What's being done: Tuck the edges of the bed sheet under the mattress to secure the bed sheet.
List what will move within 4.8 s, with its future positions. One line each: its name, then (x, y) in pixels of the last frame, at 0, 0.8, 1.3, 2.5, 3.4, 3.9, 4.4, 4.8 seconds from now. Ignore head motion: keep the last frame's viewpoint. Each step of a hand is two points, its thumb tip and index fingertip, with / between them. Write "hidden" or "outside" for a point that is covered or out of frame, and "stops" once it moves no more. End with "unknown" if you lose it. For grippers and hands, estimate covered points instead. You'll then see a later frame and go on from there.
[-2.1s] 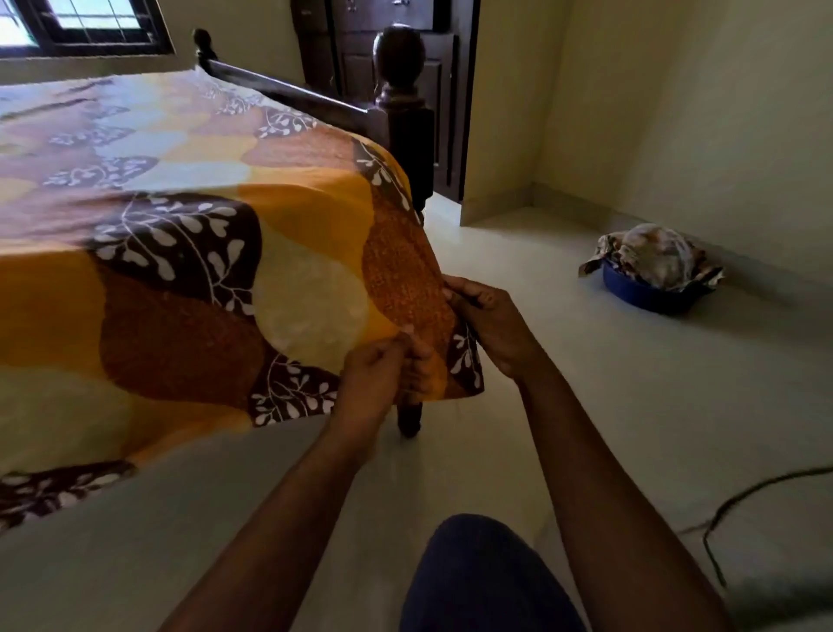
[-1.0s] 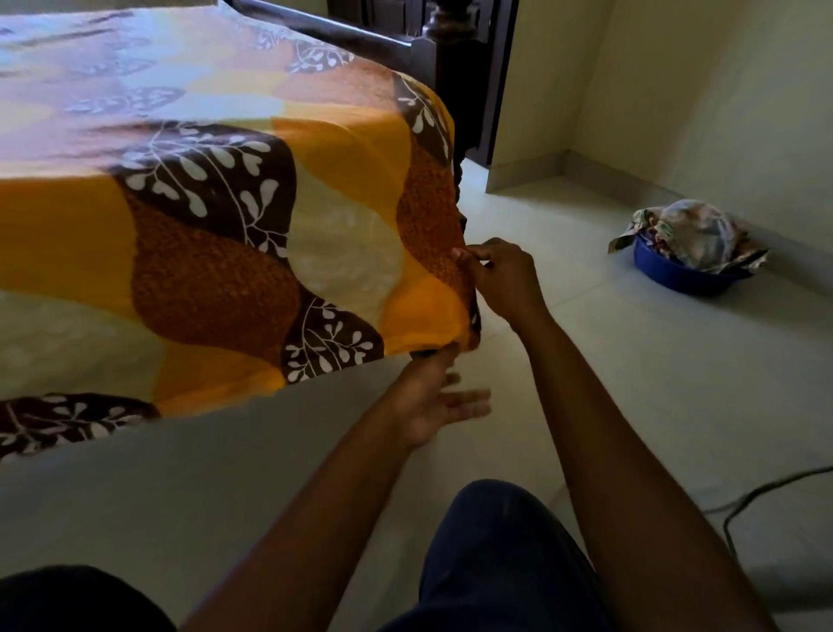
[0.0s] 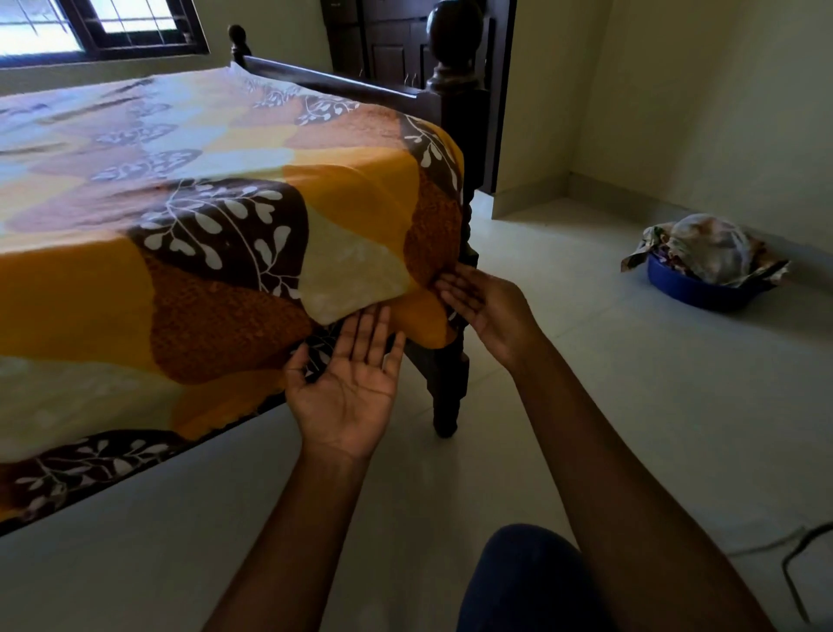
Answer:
orange and brown patterned bed sheet: (195, 241) (206, 245) (207, 240) (220, 243) (131, 256) (103, 272) (85, 277) (76, 277)
left hand: (316, 329)/(367, 306) (335, 336)/(368, 303) (335, 338)/(367, 302) (327, 339)/(372, 302) (227, 413)/(254, 403) (236, 381)/(240, 380) (175, 400)/(211, 402) (124, 411)/(229, 366)
right hand: (465, 270)/(447, 270) (458, 293)/(463, 275) (464, 276)/(466, 273) (470, 285)/(435, 272) (323, 372)/(322, 364) (312, 361)/(287, 354) (294, 359)/(297, 368) (325, 349)/(320, 352)

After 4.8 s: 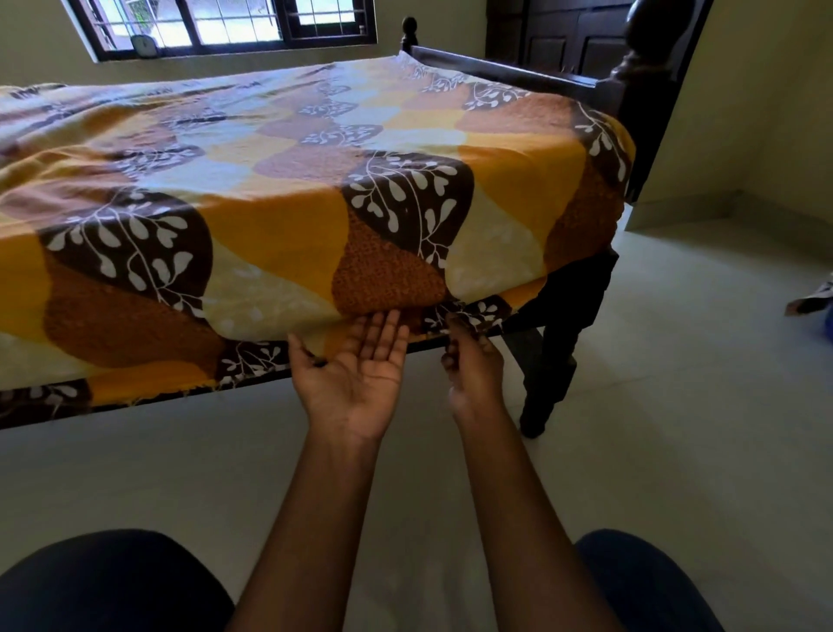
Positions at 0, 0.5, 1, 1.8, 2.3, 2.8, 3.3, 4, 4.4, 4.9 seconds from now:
orange and brown patterned bed sheet: (286, 215) (298, 215) (299, 212) (302, 210) (288, 209) (255, 209) (249, 206) (258, 199) (187, 193) (95, 209)
left hand: (303, 323)/(375, 310) (324, 332)/(384, 311) (338, 330)/(395, 311) (299, 368)/(317, 364) (248, 356)/(266, 352) (170, 346)/(213, 351) (115, 366)/(225, 340) (209, 379)/(226, 360) (56, 378)/(105, 383) (15, 378)/(31, 379)
right hand: (452, 316)/(448, 317) (498, 292)/(452, 282) (557, 293)/(524, 273) (424, 356)/(414, 342) (308, 355)/(308, 346) (299, 342)/(303, 360) (352, 331)/(318, 315) (355, 368)/(340, 351) (204, 357)/(200, 356) (122, 362)/(144, 361)

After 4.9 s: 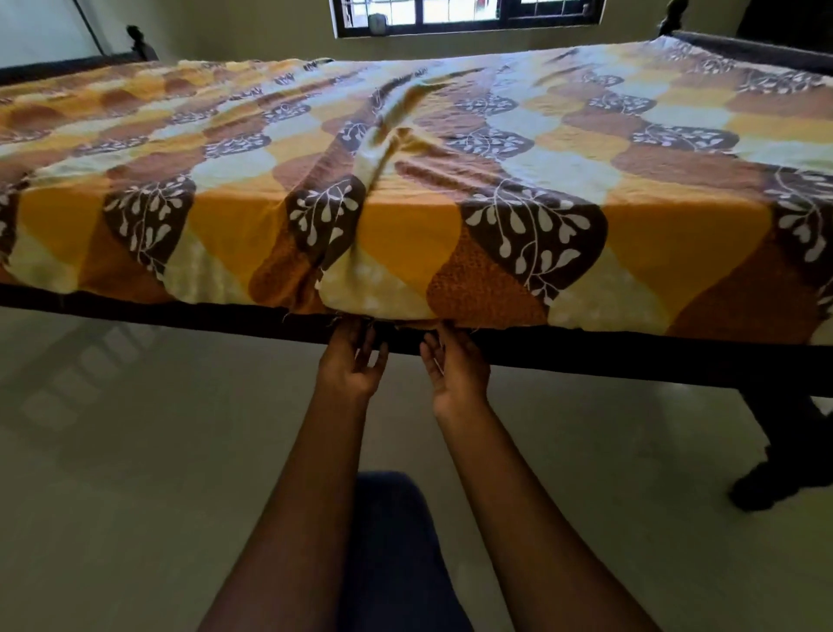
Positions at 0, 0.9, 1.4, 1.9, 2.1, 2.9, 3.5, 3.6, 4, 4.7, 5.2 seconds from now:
orange and brown patterned bed sheet: (416, 182) (436, 189) (443, 191) (418, 209) stops
left hand: (361, 313)/(368, 316) (301, 324)/(382, 312) (361, 321)/(379, 313) (490, 195)/(493, 156) (484, 232)/(490, 170) (473, 270)/(474, 213) (566, 37)/(567, 88) outside outside outside outside
right hand: (435, 322)/(439, 323) (466, 334)/(453, 318) (457, 330)/(448, 313) (500, 202)/(493, 172) (488, 238)/(502, 178) (486, 260)/(499, 222) (819, 16)/(757, 62) outside outside outside outside

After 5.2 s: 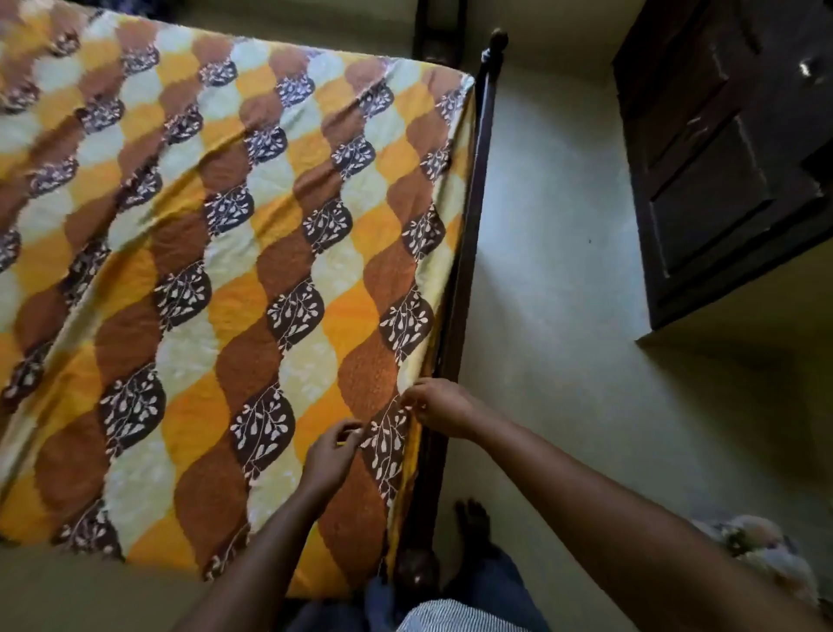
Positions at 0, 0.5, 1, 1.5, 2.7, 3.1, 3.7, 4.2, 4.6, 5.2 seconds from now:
orange and brown patterned bed sheet: (208, 287) (208, 287) (232, 284) (261, 278) (269, 365) (266, 391) (273, 358) (295, 261) (308, 213) (305, 209)
left hand: (361, 424)/(368, 421) (383, 483)/(367, 470) (382, 488)/(401, 495) (399, 495)/(402, 494) (353, 602)/(372, 606) (383, 604)/(400, 604) (360, 585)/(356, 577) (416, 347)/(403, 347) (455, 291)/(441, 291) (437, 290)/(437, 292)
right hand: (412, 409)/(398, 401) (398, 417)/(364, 408) (401, 424)/(394, 426) (409, 422)/(405, 427) (396, 530)/(393, 533) (394, 537)/(400, 532) (401, 489)/(393, 495) (429, 298)/(418, 302) (460, 236)/(439, 242) (448, 233)/(444, 242)

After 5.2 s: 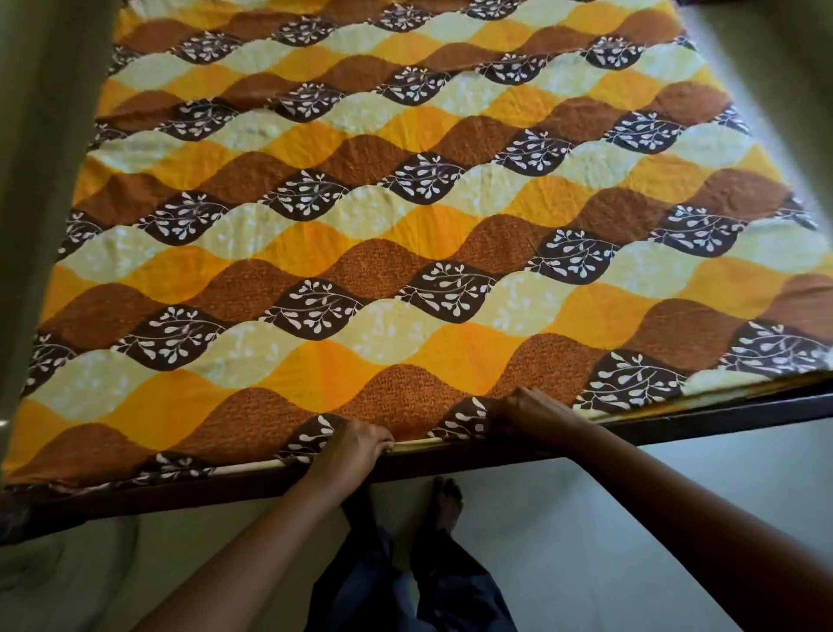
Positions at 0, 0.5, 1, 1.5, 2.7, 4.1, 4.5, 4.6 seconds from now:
orange and brown patterned bed sheet: (404, 222) (409, 251) (388, 246) (443, 257) (525, 221) (557, 221) (497, 235) (491, 238)
left hand: (390, 436)/(395, 436) (405, 416)/(402, 445) (413, 421)/(398, 451) (511, 427)/(511, 414) (704, 384)/(670, 419) (785, 361)/(765, 342) (647, 337)/(605, 307) (641, 340)/(606, 306)
right hand: (494, 424)/(485, 423) (481, 428)/(482, 418) (470, 424)/(484, 413) (576, 405)/(562, 394) (747, 388)/(731, 390) outside/(827, 369) (644, 297)/(637, 264) (637, 286)/(629, 257)

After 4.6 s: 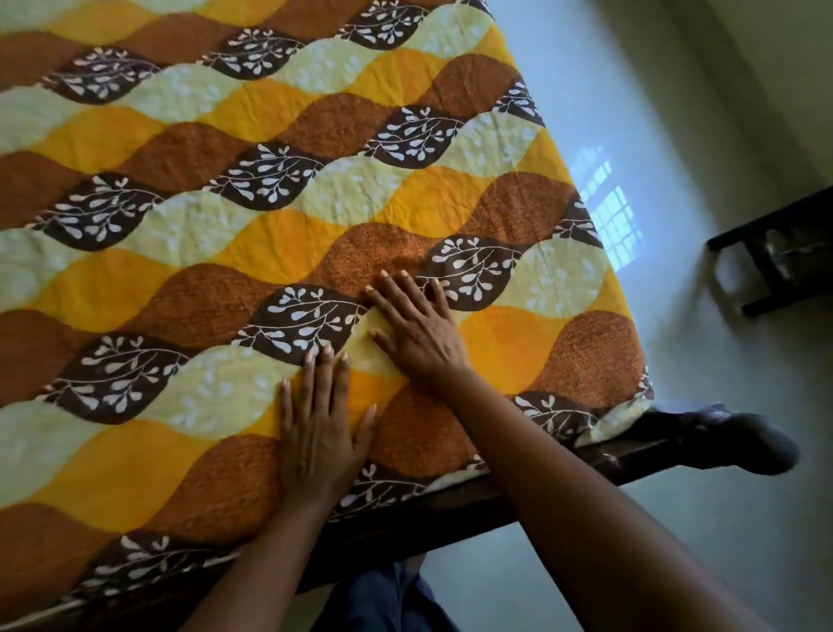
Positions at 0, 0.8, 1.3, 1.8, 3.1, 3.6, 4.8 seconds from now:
orange and brown patterned bed sheet: (280, 254) (299, 250) (249, 187) (249, 187) (276, 112) (236, 3) outside
left hand: (371, 403)/(340, 358) (519, 352)/(486, 316) (603, 346)/(557, 333) (605, 236)/(576, 235) (422, 70)/(381, 81) outside outside
right hand: (374, 328)/(374, 286) (558, 269)/(600, 255) (704, 306)/(682, 299) (748, 154)/(718, 164) (389, 4)/outside outside outside

